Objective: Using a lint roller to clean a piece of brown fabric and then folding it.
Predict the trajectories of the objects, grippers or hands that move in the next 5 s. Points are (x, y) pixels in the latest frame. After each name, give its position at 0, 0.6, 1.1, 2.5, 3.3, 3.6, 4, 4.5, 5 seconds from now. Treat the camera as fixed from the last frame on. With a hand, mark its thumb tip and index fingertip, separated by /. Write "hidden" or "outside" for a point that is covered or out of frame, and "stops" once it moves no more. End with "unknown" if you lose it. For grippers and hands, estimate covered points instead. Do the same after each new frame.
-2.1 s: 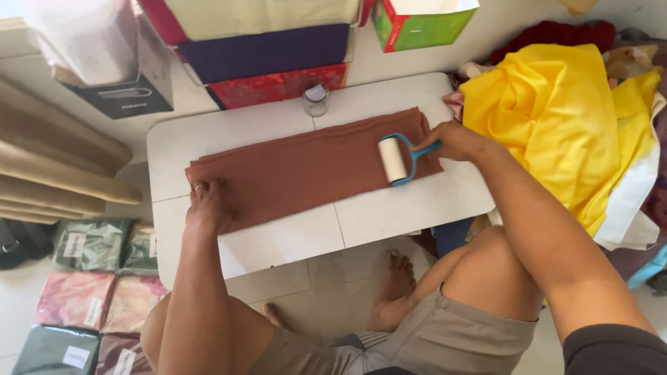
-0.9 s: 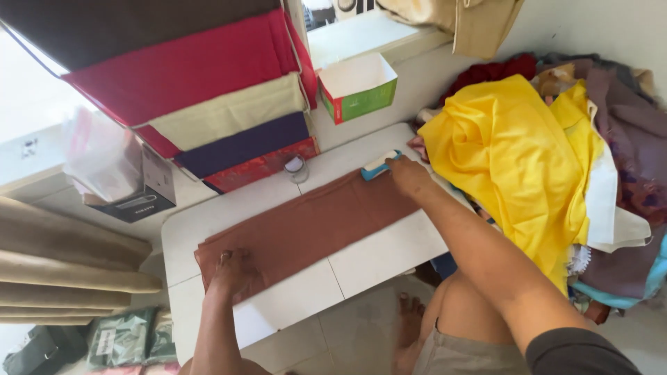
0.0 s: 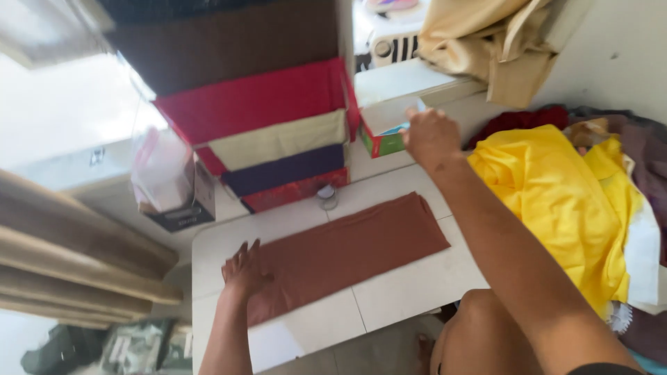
blue-handled lint roller: (401, 126) (412, 130) (412, 130) (412, 130) (412, 130) (408, 113) (347, 244) (428, 217) (427, 217)
brown fabric: (342, 253) (342, 253) (337, 258) (338, 262) (333, 265) stops
left hand: (274, 275)/(256, 240) (260, 274)/(259, 239) (251, 266)/(251, 263) (250, 308)/(246, 278) (266, 301)/(269, 286) (256, 295)/(251, 277) (264, 307)/(261, 285) (267, 306)/(263, 285) (253, 315)/(249, 289)
right hand: (406, 132)/(411, 121) (399, 220)/(385, 200) (412, 213)/(406, 206) (432, 256)/(404, 220) (404, 145)/(438, 113) (427, 131)/(425, 107) (364, 240)/(350, 236) (450, 212)/(431, 206) (449, 208)/(428, 207)

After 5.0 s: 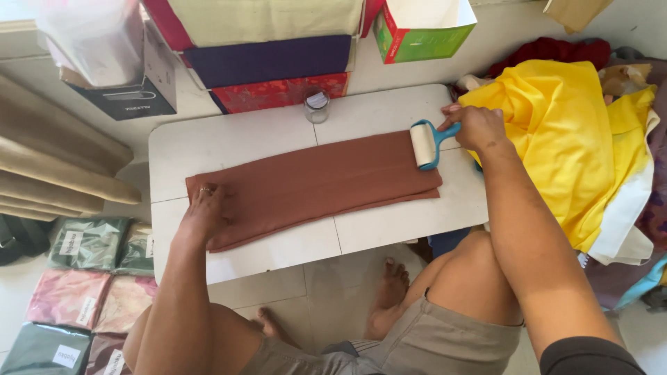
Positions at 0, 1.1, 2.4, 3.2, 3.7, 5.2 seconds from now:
blue-handled lint roller: (432, 142) (228, 182) (438, 138) (419, 136) (426, 172) (437, 168)
left hand: (229, 222)/(225, 196) (179, 200)/(172, 181) (225, 220)/(221, 205) (233, 226)/(229, 202) (234, 230)/(229, 201) (226, 238)/(220, 208)
right hand: (462, 133)/(438, 130) (239, 179)/(223, 176) (468, 135)/(448, 126) (438, 141)/(433, 133) (446, 170)/(445, 173) (470, 169)/(447, 158)

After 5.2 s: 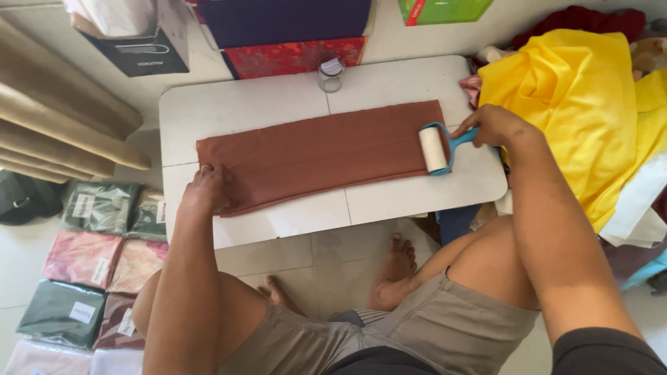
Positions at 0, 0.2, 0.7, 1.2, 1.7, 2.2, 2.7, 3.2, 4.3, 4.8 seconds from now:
blue-handled lint roller: (444, 147) (423, 147) (291, 160) (235, 175) (254, 180) (253, 150) (216, 132) (309, 122) (445, 121) (420, 120)
left hand: (228, 209)/(222, 179) (225, 202)/(226, 189) (198, 183)/(201, 179) (192, 172)/(196, 161) (196, 164)/(197, 154) (198, 160)/(199, 149) (201, 161)/(203, 143) (214, 171)/(219, 164) (236, 188)/(230, 158) (239, 195)/(234, 166)
right hand: (478, 148)/(456, 136) (453, 149)/(436, 139) (318, 159)/(300, 155) (255, 167)/(239, 170) (277, 174)/(260, 175) (279, 151)/(262, 142) (240, 130)/(219, 126) (336, 119)/(315, 116) (473, 124)/(459, 113) (439, 124)/(440, 119)

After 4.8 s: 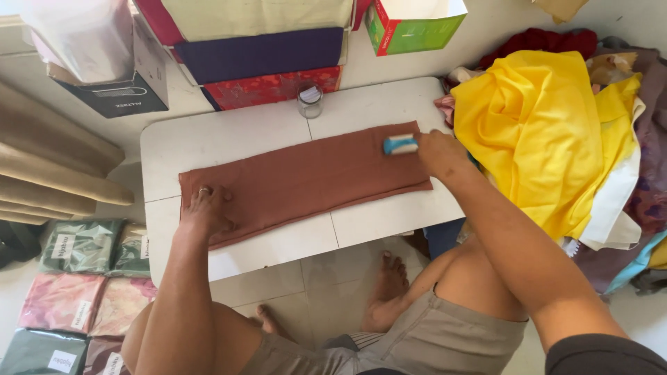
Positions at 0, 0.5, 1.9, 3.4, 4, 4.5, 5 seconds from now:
blue-handled lint roller: (403, 145) (410, 161) (429, 173) (206, 181) (282, 136) outside (440, 17)
left hand: (230, 228)/(225, 199) (235, 228)/(227, 199) (229, 239)/(223, 209) (183, 198)/(178, 187) (226, 206)/(218, 184) (256, 208)/(243, 179) (261, 218)/(248, 184)
right hand: (421, 148)/(421, 143) (427, 159)/(431, 156) (455, 176)/(435, 167) (229, 175)/(213, 177) (313, 138)/(293, 127) (440, 22)/outside (418, 122)/(435, 117)

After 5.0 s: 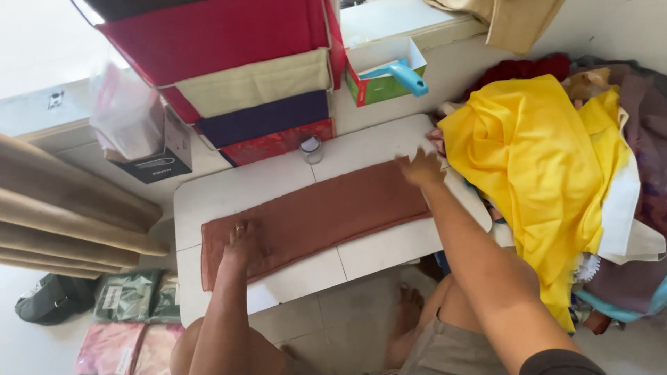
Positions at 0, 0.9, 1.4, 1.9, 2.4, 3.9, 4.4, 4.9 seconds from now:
brown fabric: (318, 219) (328, 211) (366, 208) (351, 207) (304, 219) (312, 218) (305, 213) (310, 214)
left hand: (268, 256)/(254, 226) (294, 218)/(286, 199) (365, 188)/(341, 169) (337, 178)/(327, 166) (240, 194)/(267, 202) (301, 262)/(281, 219) (297, 251)/(285, 218) (285, 246)/(280, 245)
right hand: (402, 155)/(420, 148) (411, 168)/(414, 168) (443, 157)/(446, 146) (378, 152)/(382, 134) (261, 218)/(262, 196) (334, 235)/(324, 194) (325, 231)/(309, 192) (341, 116)/(364, 91)

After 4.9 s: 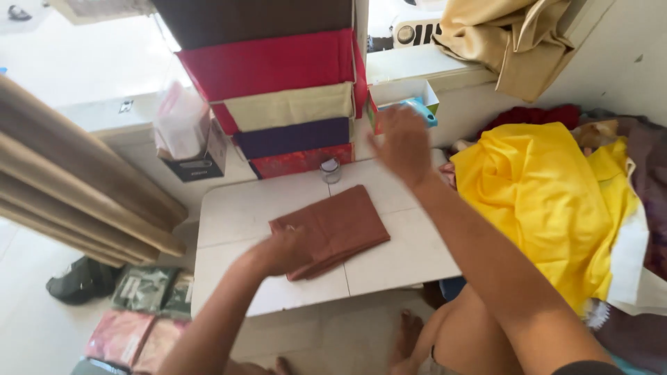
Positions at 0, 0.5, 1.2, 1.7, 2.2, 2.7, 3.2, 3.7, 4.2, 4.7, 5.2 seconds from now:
blue-handled lint roller: (415, 106) (409, 68) (350, 186) (351, 190) (366, 222) (348, 229) (367, 222) (356, 227) (308, 255) (287, 252) (293, 228)
left hand: (297, 250)/(292, 248) (279, 233)/(290, 223) (302, 266)/(288, 227) (303, 266)/(288, 226) (302, 267)/(286, 226) (304, 269)/(287, 226) (304, 269)/(286, 226) (303, 268)/(287, 226) (275, 251)/(276, 236) (268, 247)/(274, 230) (263, 219)/(267, 210)
right hand: (362, 132)/(385, 111) (425, 74)/(427, 41) (362, 196)/(359, 182) (364, 193)/(361, 184) (375, 213)/(379, 209) (375, 221)/(356, 221) (395, 212)/(372, 214) (381, 212)/(360, 220) (334, 247)/(312, 252) (312, 251)/(294, 246) (300, 242)/(300, 227)

